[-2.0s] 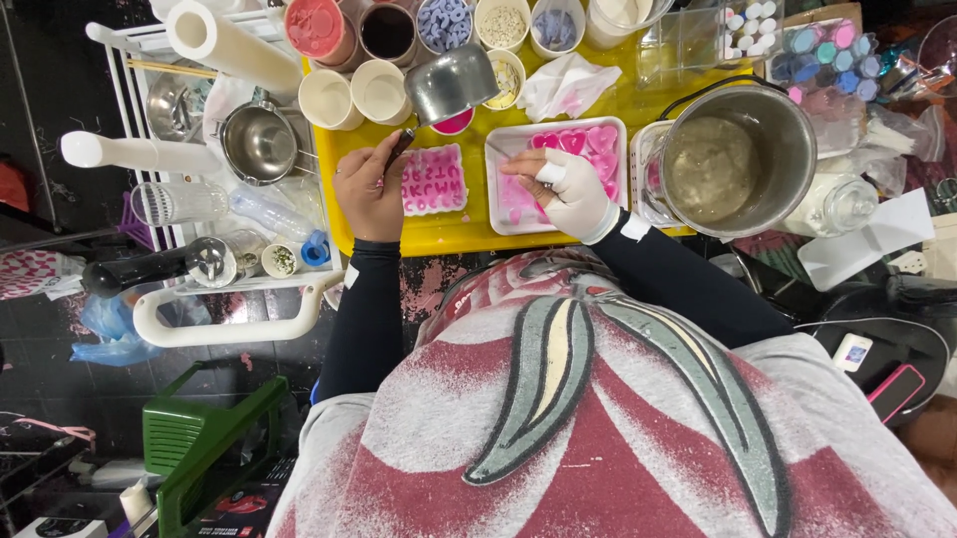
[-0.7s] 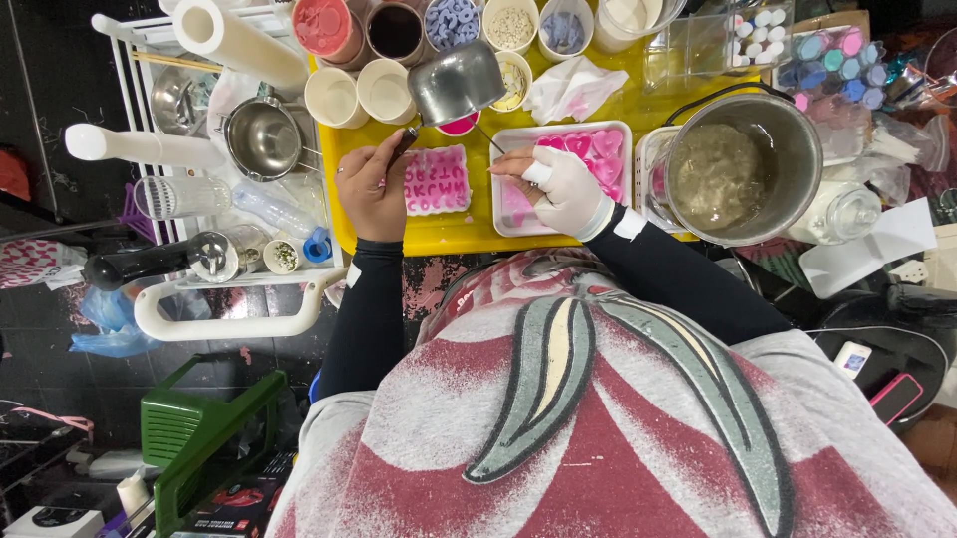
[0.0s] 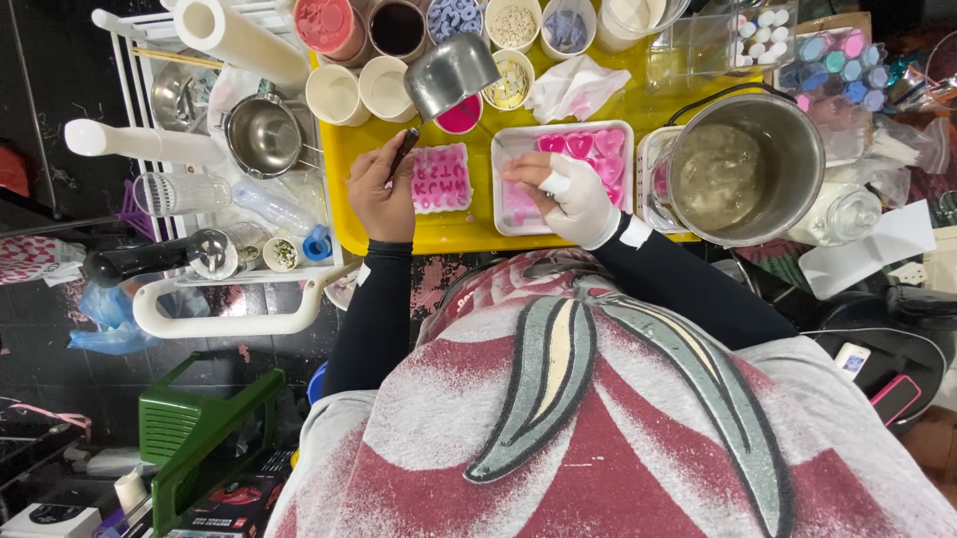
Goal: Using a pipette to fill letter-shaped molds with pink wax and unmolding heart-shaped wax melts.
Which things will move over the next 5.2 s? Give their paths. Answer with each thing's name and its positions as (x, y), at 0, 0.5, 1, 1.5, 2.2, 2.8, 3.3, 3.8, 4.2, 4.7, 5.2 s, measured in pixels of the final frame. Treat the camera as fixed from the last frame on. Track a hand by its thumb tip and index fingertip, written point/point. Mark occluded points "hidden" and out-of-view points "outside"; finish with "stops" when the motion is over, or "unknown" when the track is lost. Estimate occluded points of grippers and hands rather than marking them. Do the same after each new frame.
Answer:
small steel saucepan with wooden handle: (450, 76) (453, 78) (455, 78) (453, 77) (552, 69) (739, 173) (733, 147) (743, 143) (724, 139) (737, 138) (750, 136)
long thin metal stirring spoon: (502, 143) (507, 133) (506, 146) (495, 145) (749, 158) (891, 184) (868, 150) (872, 137) (855, 140) (853, 137) (863, 119)
left hand: (414, 158)/(401, 134) (418, 158)/(406, 136) (418, 159)/(405, 137) (417, 159)/(404, 137) (467, 150)/(456, 147) (697, 96)/(672, 101) (734, 39)/(705, 52) (723, 34)/(699, 23) (718, 14)/(701, 12) (713, 24)/(692, 3) (561, 104)/(554, 78)
right hand: (523, 188)/(508, 175) (524, 175)/(517, 159) (522, 176)/(511, 162) (523, 186)/(511, 174) (883, 260)/(860, 222) outside/(954, 212) outside/(901, 150) outside/(896, 136) (954, 148)/(894, 141) outside/(893, 144) (897, 116)/(888, 110)

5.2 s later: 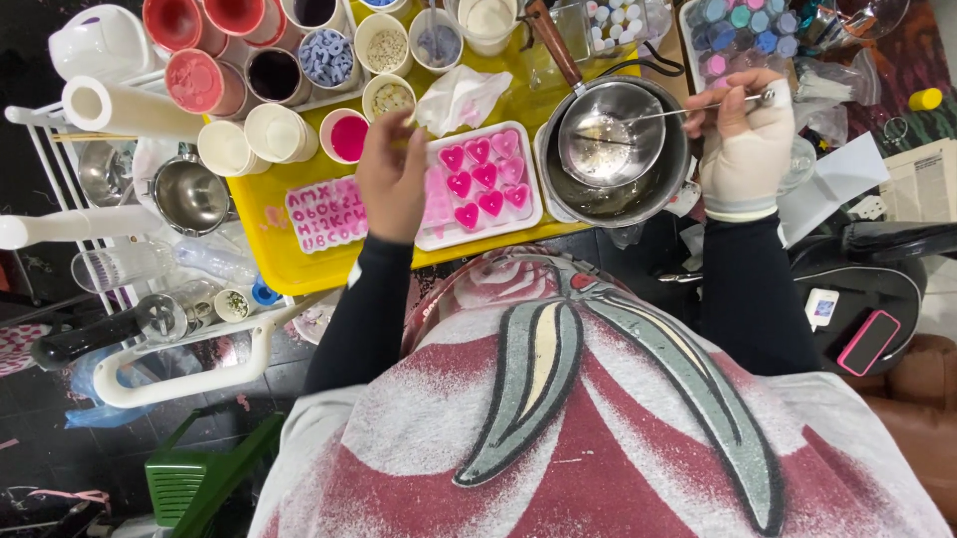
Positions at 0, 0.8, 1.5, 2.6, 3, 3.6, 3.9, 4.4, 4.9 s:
long thin metal stirring spoon: (673, 112) (651, 108) (654, 115) (661, 110) stops
left hand: (422, 135)/(409, 111) (391, 189)/(385, 176) (408, 194)/(403, 181) (486, 169)/(471, 158) (532, 151)/(503, 128) (519, 134)/(506, 136) (512, 131)/(502, 130) (509, 141)/(498, 132) (522, 155)/(501, 137)
right hand: (738, 90)/(735, 83) (689, 75)/(697, 71) (682, 89)/(681, 80) (664, 252)/(657, 254) (648, 255)/(639, 256) (645, 254)/(642, 259) (644, 257)/(642, 260) (637, 252)/(635, 253) (634, 255)/(632, 256)

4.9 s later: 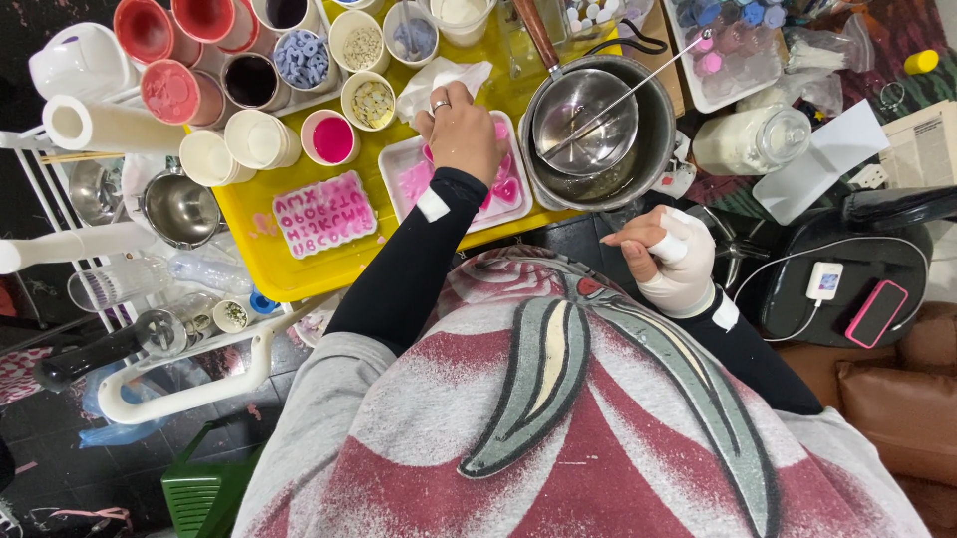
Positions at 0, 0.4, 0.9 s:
pink heart-shaped mold: (499, 130) (481, 159) (459, 238)
left hand: (501, 147)/(478, 130) (497, 165)/(469, 151) (463, 254)/(446, 220)
right hand: (614, 242)/(613, 243) (611, 228)/(605, 224) (479, 246)/(449, 205)

